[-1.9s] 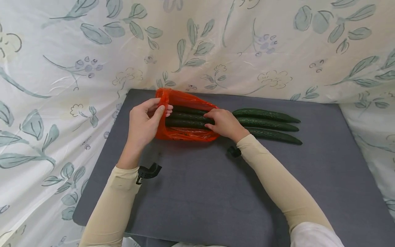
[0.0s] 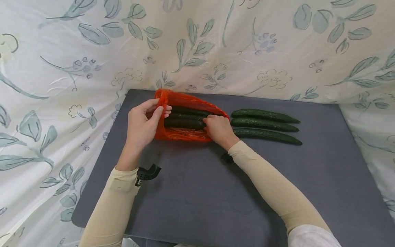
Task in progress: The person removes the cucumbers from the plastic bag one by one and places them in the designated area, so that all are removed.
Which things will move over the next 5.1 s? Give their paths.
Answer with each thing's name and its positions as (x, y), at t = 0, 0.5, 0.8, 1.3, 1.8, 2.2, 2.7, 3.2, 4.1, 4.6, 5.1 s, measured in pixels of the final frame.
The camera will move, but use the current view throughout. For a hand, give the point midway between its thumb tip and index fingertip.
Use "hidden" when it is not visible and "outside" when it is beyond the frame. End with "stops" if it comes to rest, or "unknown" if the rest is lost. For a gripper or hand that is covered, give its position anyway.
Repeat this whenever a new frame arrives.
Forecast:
dark green cucumber: (193, 124) (193, 118) (194, 118) (197, 118) (200, 118) (204, 118) (212, 119) (219, 120) (245, 127) (253, 134) (256, 140)
right hand: (206, 127) (205, 118) (207, 117) (212, 116) (221, 115) (228, 116) (236, 119) (247, 121) (274, 130) (285, 137) (286, 143)

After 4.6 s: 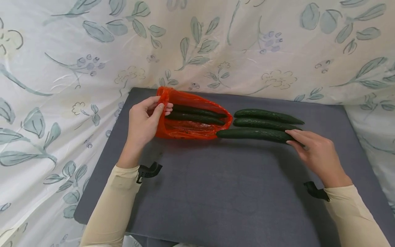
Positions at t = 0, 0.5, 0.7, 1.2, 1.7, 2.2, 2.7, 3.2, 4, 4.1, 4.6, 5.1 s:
dark green cucumber: (258, 134) (259, 140) (260, 142) (265, 144) stops
right hand: (289, 138) (290, 144) (289, 146) (292, 150) (292, 151) (272, 131) (235, 116) (216, 112) (206, 116) (206, 117) (207, 121) (209, 121)

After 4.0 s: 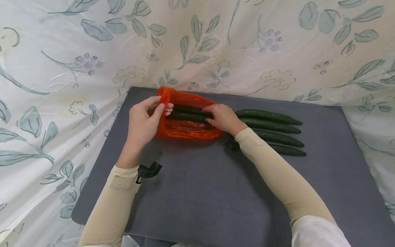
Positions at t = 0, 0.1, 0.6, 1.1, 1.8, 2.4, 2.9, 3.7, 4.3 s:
dark green cucumber: (194, 117) (194, 117) (194, 117) (194, 117) (195, 112) (197, 113) (202, 113) (220, 119) (234, 124)
right hand: (205, 116) (205, 117) (207, 121) (208, 121) (205, 116) (209, 113) (218, 114) (241, 121) (258, 129)

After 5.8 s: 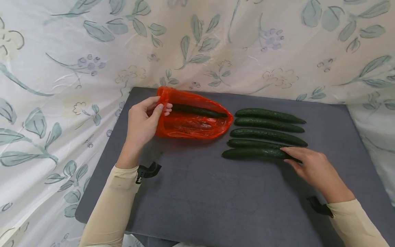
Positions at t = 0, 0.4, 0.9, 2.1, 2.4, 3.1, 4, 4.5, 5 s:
right hand: (287, 157) (288, 161) (289, 162) (243, 122) (231, 117) (215, 110) (204, 112) (206, 111) (208, 112)

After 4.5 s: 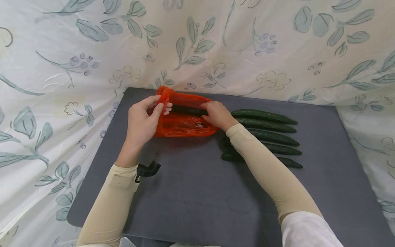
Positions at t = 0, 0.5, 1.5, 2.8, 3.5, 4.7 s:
dark green cucumber: (194, 111) (193, 111) (193, 107) (201, 111) (222, 119) (257, 154)
right hand: (201, 112) (203, 113) (200, 109) (222, 112) (246, 121) (285, 158)

